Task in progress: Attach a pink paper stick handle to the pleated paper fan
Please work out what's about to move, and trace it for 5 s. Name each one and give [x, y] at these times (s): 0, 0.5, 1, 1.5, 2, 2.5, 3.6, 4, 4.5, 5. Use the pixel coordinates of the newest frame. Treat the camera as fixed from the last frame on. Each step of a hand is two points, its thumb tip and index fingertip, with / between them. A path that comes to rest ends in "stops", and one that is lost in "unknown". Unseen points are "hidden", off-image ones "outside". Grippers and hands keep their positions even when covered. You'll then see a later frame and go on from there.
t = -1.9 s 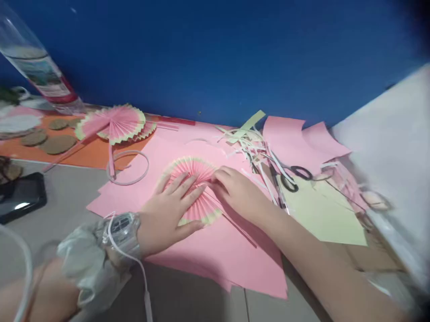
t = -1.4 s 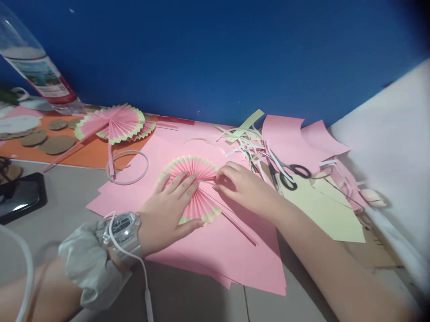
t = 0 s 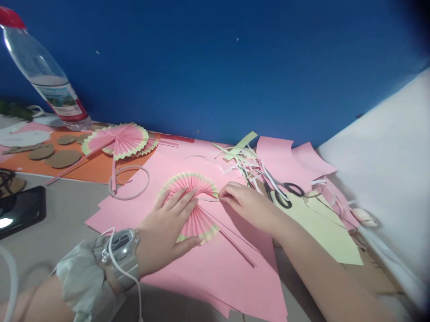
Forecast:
thin white tape roll: [129, 182] [129, 182] [129, 182] [129, 182] [134, 179] [218, 186] [173, 191] stops
short white tape strip: [210, 199] [197, 245] [209, 239] [197, 239] [190, 256] [194, 217] [196, 205] [196, 205] [194, 208] [206, 192]
left hand: [203, 235]/[200, 201] [208, 260]/[197, 250] [204, 243]/[205, 249] [193, 257]/[200, 262] [188, 257]/[193, 257] [185, 221]/[191, 226] [184, 209]/[187, 216] [184, 209]/[186, 216] [186, 212]/[187, 219] [185, 212]/[186, 220]
right hand: [228, 196]/[223, 202] [213, 257]/[202, 248] [223, 241]/[212, 240] [200, 224]/[192, 227] [145, 189]/[145, 187] [220, 208]/[216, 212] [207, 207]/[210, 217] [200, 207]/[195, 202] [202, 209]/[191, 203] [222, 187]/[212, 182]

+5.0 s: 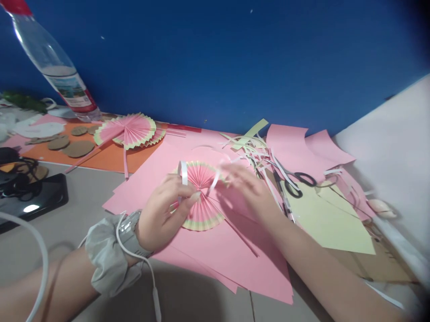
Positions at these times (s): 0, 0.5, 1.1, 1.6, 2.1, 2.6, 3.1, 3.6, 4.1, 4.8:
thin white tape roll: [183, 179] [221, 193] [231, 187] [235, 191] [221, 182] [215, 191] [209, 198] [213, 199] [223, 207] [217, 191]
left hand: [196, 197]/[197, 204] [211, 235]/[221, 237] [209, 222]/[213, 224] [202, 223]/[216, 223] [203, 222]/[208, 225] [209, 221]/[213, 221] [209, 229]/[218, 227] [208, 228]/[216, 225] [206, 218]/[210, 222] [212, 204]/[211, 204]
right hand: [231, 174]/[221, 170] [222, 200]/[221, 206] [227, 202]/[215, 203] [223, 224]/[204, 234] [217, 205]/[214, 208] [224, 201]/[220, 183] [223, 208]/[207, 199] [219, 215]/[210, 212] [231, 205]/[221, 212] [215, 199]/[219, 207]

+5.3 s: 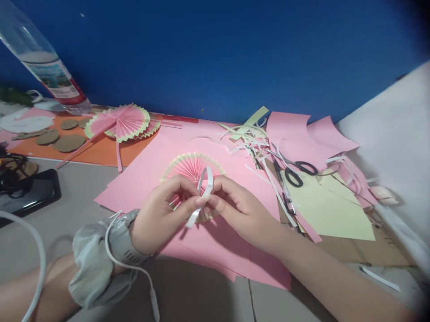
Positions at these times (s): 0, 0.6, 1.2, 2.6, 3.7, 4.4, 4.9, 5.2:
thin white tape roll: [206, 186] [208, 187] [207, 191] [203, 193] stops
left hand: [206, 198]/[197, 201] [205, 197]/[202, 208] [206, 205]/[202, 219] [205, 206]/[204, 217] [205, 207]/[201, 219] [208, 210]/[206, 212] [205, 210]/[206, 223] [207, 210]/[206, 224]
right hand: [207, 195]/[207, 206] [208, 195]/[211, 208] [211, 196]/[215, 204] [217, 192]/[212, 186] [218, 193]/[214, 192] [221, 195]/[216, 197] [222, 193]/[213, 176] [223, 188]/[214, 178]

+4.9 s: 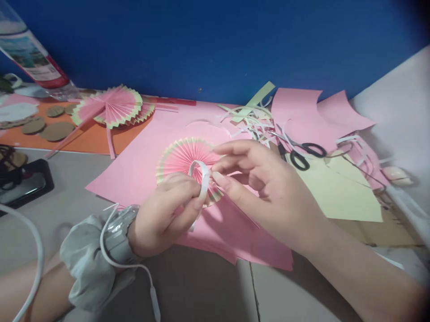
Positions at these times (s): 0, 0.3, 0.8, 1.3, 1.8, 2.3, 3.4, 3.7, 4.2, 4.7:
thin white tape roll: [198, 182] [199, 180] [206, 174] [206, 175] [204, 175] [206, 176] [203, 178] stops
left hand: [202, 195]/[204, 208] [204, 195]/[204, 210] [207, 199]/[207, 218] [207, 197]/[208, 220] [208, 199]/[205, 220] [208, 201]/[210, 223] [206, 202]/[206, 219] [208, 205]/[209, 221] stops
right hand: [220, 175]/[210, 157] [222, 170]/[211, 160] [205, 190]/[214, 190] [211, 181]/[212, 186] [205, 190]/[214, 189] [202, 188]/[216, 190] [216, 193]/[225, 162] [213, 191]/[217, 184] stops

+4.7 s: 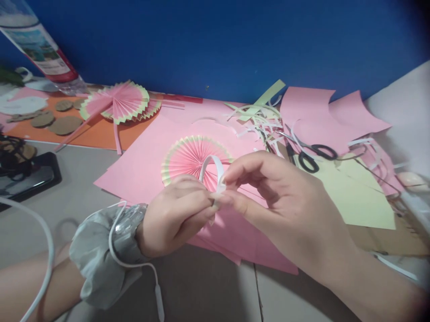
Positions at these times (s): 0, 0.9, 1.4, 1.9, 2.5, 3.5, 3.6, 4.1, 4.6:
thin white tape roll: [212, 178] [212, 179] [209, 177] [202, 179] [203, 168] [201, 166] stops
left hand: [217, 207]/[217, 223] [216, 207]/[215, 223] [217, 200]/[215, 212] [214, 196]/[211, 207] [213, 190]/[210, 199] [211, 188]/[211, 190] [212, 188]/[209, 191] [206, 190]/[207, 197] [201, 192]/[207, 200]
right hand: [223, 187]/[226, 182] [225, 187]/[226, 185] [228, 183]/[232, 185] [227, 182]/[234, 180] [246, 162]/[255, 161] [256, 161]/[267, 160] [257, 162]/[269, 161] [260, 157]/[268, 155] [258, 164]/[263, 160]

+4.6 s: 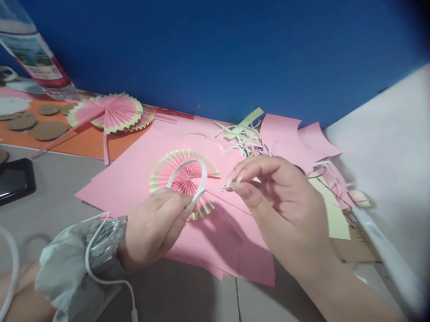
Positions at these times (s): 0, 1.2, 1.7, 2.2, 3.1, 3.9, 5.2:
thin white tape roll: [187, 182] [193, 190] [191, 187] [193, 188] [196, 191] [195, 193] [180, 182]
left hand: [187, 207]/[192, 214] [191, 210]/[196, 220] [191, 204]/[192, 218] [193, 208]/[199, 220] [195, 212]/[200, 222] [195, 213]/[202, 220] [192, 203]/[198, 206]
right hand: [235, 185]/[239, 183] [246, 157]/[235, 172] [276, 141]/[240, 150] [209, 205]/[207, 170] [219, 178]/[230, 183] [221, 179]/[234, 185] [228, 186]/[237, 190]

